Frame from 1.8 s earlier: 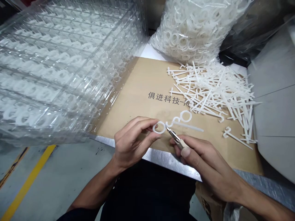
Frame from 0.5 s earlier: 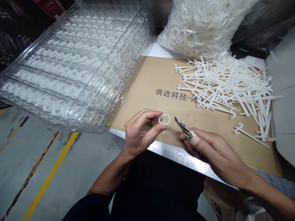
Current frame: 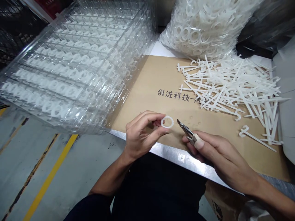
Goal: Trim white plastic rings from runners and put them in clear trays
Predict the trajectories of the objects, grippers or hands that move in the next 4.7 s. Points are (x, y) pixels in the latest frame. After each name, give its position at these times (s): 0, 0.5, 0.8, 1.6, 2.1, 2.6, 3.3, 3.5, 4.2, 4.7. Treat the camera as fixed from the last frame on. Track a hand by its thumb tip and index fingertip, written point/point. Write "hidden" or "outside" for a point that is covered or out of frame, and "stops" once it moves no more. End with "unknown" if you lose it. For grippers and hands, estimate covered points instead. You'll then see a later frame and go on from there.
metal cutting pliers with cream handles: (189, 133) (188, 134) (188, 135) (193, 144) (192, 144) (196, 144) (210, 123) (208, 125) (195, 137) (194, 137)
white plastic ring: (167, 122) (166, 121) (175, 96) hidden hidden hidden hidden hidden hidden hidden
white plastic runner: hidden hidden hidden hidden hidden hidden (182, 115) (182, 106) (194, 111) (197, 114)
white plastic ring: hidden hidden hidden hidden hidden hidden (170, 112) (165, 109) (173, 121) (174, 123)
left hand: (171, 129)/(166, 118) (169, 126)/(166, 117) (179, 99)/(178, 86) (193, 86)/(192, 84) (195, 87)/(191, 86) (215, 73)/(199, 82) (169, 118)/(172, 116) (168, 113)/(170, 106) (176, 127)/(173, 116) (178, 127)/(175, 117)
right hand: (191, 138)/(186, 149) (191, 138)/(184, 148) (191, 139)/(195, 155) (192, 149)/(204, 161) (193, 151)/(203, 162) (200, 153)/(189, 154) (215, 129)/(195, 126) (214, 130)/(194, 127) (198, 142)/(194, 153) (197, 141)/(193, 152)

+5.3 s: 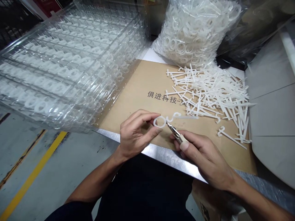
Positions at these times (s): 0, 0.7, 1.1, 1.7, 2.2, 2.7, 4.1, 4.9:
metal cutting pliers with cream handles: (177, 135) (178, 133) (191, 118) (220, 107) (196, 117) (190, 117) (184, 125) (174, 121)
white plastic runner: (181, 117) (180, 127) (188, 119) (214, 113) (184, 117) (178, 118) (178, 118) hidden
left hand: (163, 127)/(162, 117) (164, 130)/(164, 119) (161, 127)/(158, 116) (162, 128)/(158, 117) (161, 128)/(158, 117) (159, 125)/(158, 114) (106, 8)/(106, 12) outside
right hand: (178, 139)/(174, 148) (178, 136)/(181, 152) (198, 119)/(184, 128) (211, 120)/(212, 97) (190, 127)/(194, 104) (186, 128)/(189, 106) (183, 131)/(186, 110) (173, 131)/(181, 116)

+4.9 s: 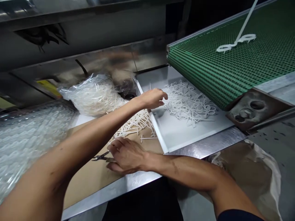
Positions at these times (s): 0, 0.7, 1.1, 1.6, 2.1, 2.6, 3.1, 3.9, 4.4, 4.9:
metal cutting pliers with cream handles: (104, 158) (105, 154) (111, 155) (118, 146) (109, 158) (104, 167) (104, 167) (104, 167) stops
white plastic ring: hidden (151, 89) (73, 161) (90, 171) (81, 169) (88, 167) (88, 168) (90, 168) stops
white plastic runner: hidden (159, 82) (79, 150) (96, 160) (95, 155) (106, 150) (109, 150) (112, 151) stops
white plastic ring: hidden (169, 76) (136, 113) (101, 153) (98, 148) (106, 144) (108, 146) (111, 146) stops
left hand: (162, 103)/(167, 100) (154, 88)/(149, 92) (74, 164)/(72, 165) (86, 178)/(92, 171) (82, 173)/(80, 168) (91, 169)/(86, 166) (91, 169)/(86, 166) (94, 169)/(88, 166) (94, 169)/(89, 165) (96, 170)/(90, 164)
right hand: (106, 166)/(111, 150) (106, 162)/(112, 148) (112, 161)/(114, 152) (118, 151)/(115, 143) (110, 164)/(105, 158) (102, 170)/(107, 178) (102, 171)/(106, 179) (101, 172)/(108, 179) (102, 170)/(109, 178) (103, 169)/(111, 178)

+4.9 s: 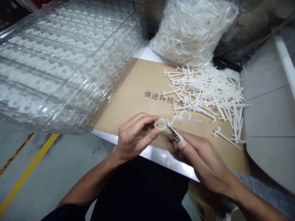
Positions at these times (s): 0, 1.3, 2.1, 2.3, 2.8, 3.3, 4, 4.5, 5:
metal cutting pliers with cream handles: (177, 135) (173, 135) (170, 139) (169, 140) (167, 142) (161, 154) (163, 150) (179, 132) (173, 136)
white plastic runner: (181, 120) (203, 134) (203, 134) (203, 134) (203, 134) (229, 130) (168, 112) (167, 109) (170, 115)
white plastic ring: (185, 115) (207, 121) (207, 121) (207, 121) (207, 121) (182, 117) (157, 113) (152, 113) (151, 121)
left hand: (162, 129)/(162, 120) (160, 130)/(159, 121) (101, 6)/(110, 1) (113, 21)/(119, 21) (178, 63)/(190, 66) (209, 108)/(202, 112) (159, 115)/(157, 110) (154, 117)/(152, 108) (154, 127)/(152, 116)

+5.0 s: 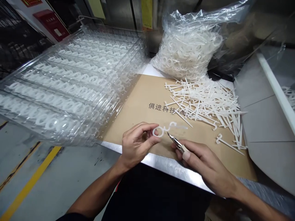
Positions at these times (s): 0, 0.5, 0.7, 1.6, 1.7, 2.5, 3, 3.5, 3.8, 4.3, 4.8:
white plastic runner: (175, 126) (177, 128) (178, 129) (179, 132) (179, 132) (180, 133) hidden hidden hidden hidden hidden
white plastic ring: (158, 131) (160, 133) (160, 133) (162, 135) (162, 135) (163, 136) (160, 134) (160, 135) (160, 136) (161, 136) (162, 138)
left hand: (160, 137)/(158, 127) (163, 138)/(161, 128) (163, 138)/(161, 128) (164, 140)/(163, 129) (165, 140)/(163, 129) (166, 141)/(166, 131) (160, 138)/(160, 129) (161, 142)/(160, 129) (160, 141)/(161, 129) (161, 141)/(163, 129) (166, 146)/(163, 131)
right hand: (180, 150)/(178, 159) (178, 149)/(178, 159) (178, 150)/(177, 159) (178, 150)/(177, 160) (178, 149)/(175, 160) (178, 150)/(174, 159) (178, 145)/(182, 161) (177, 148)/(183, 164) (177, 147)/(184, 164) (177, 147)/(185, 164) (176, 148)/(182, 164)

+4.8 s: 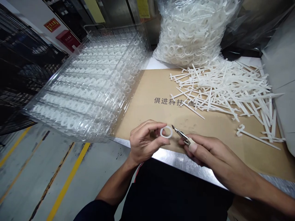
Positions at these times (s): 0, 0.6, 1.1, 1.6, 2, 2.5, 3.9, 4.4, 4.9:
metal cutting pliers with cream handles: (183, 137) (183, 137) (183, 137) (187, 136) (187, 135) (187, 134) (185, 126) (179, 139) (182, 143)
white plastic runner with two rings: hidden hidden hidden hidden hidden hidden hidden (184, 98) (178, 113)
left hand: (172, 141)/(167, 125) (172, 142)/(167, 126) (173, 141)/(168, 126) (165, 141)/(166, 131) (75, 61)/(74, 28) (129, 45)/(132, 45) unknown
right hand: (184, 142)/(192, 159) (185, 142)/(190, 158) (184, 142)/(192, 158) (188, 139)/(189, 154) (191, 132)/(183, 145) (192, 132)/(185, 149) (185, 140)/(185, 126) (182, 151)/(181, 139) (186, 153)/(180, 140)

